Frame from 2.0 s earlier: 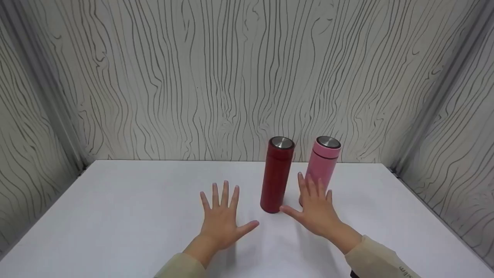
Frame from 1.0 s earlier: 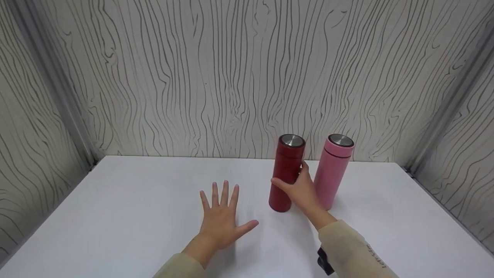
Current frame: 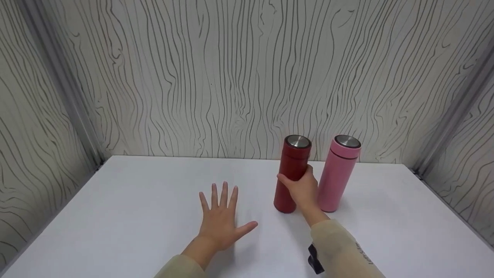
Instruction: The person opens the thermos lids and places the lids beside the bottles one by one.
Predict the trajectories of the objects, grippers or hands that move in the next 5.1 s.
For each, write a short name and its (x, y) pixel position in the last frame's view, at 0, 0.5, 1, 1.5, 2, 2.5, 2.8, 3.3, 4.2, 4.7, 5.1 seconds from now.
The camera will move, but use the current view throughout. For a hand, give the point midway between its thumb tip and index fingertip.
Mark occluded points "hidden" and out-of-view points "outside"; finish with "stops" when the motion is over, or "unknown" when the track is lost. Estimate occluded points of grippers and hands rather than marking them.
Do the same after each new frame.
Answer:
red thermos bottle: (290, 181) (287, 186) (299, 198) (303, 209) (297, 216) (292, 220) (295, 220) (295, 221) (294, 217) stops
red thermos lid with steel top: (297, 147) (293, 150) (303, 157) (306, 165) (297, 171) (293, 174) (294, 174) (294, 173) (296, 170) stops
right hand: (295, 175) (292, 180) (302, 189) (304, 198) (297, 206) (292, 209) (294, 209) (295, 210) (295, 206) stops

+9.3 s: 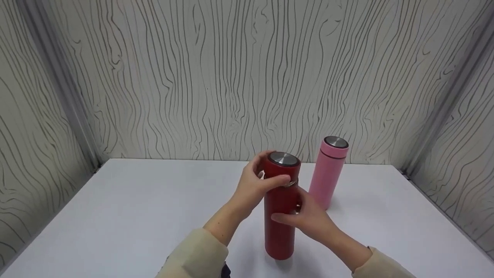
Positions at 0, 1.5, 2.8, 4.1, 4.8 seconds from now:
red thermos bottle: (280, 218) (279, 214) (281, 217) (289, 212) (300, 204)
red thermos lid with steel top: (282, 166) (280, 161) (280, 166) (258, 156) (258, 189)
left hand: (288, 170) (288, 164) (284, 167) (268, 161) (267, 195)

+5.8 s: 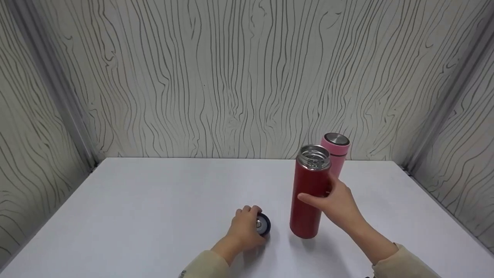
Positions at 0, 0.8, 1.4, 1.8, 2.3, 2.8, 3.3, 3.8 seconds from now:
red thermos bottle: (308, 196) (306, 194) (285, 176) (274, 172) (269, 175) (267, 178) stops
left hand: (270, 232) (271, 232) (237, 220) (234, 220) (233, 221) (233, 221) (237, 217) (241, 211)

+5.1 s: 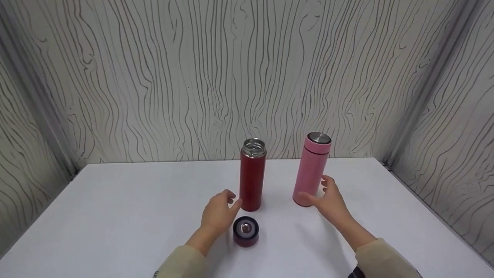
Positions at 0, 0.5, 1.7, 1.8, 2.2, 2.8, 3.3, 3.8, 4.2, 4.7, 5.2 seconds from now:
pink thermos bottle: (310, 176) (310, 176) (310, 176) (311, 177) (315, 180) (308, 200) (295, 212) (290, 217) (287, 222) (288, 221) (291, 224)
pink thermos lid with steel top: (318, 143) (318, 143) (318, 143) (319, 144) (325, 144) (314, 156) (295, 167) (287, 171) (287, 171) (291, 172) (293, 174)
left hand: (244, 207) (238, 208) (232, 208) (232, 208) (232, 206) (246, 198) (280, 175) (292, 169) (299, 170) stops
right hand: (316, 191) (323, 184) (318, 172) (319, 172) (322, 174) (313, 190) (298, 202) (292, 208) (290, 212) (291, 213) (295, 216)

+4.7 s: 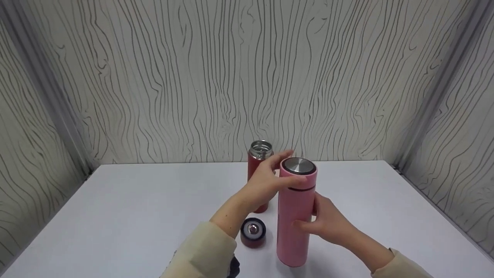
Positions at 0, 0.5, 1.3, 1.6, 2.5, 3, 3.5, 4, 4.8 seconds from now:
left hand: (304, 169) (305, 173) (306, 175) (303, 175) (300, 178) (300, 179) (300, 181) stops

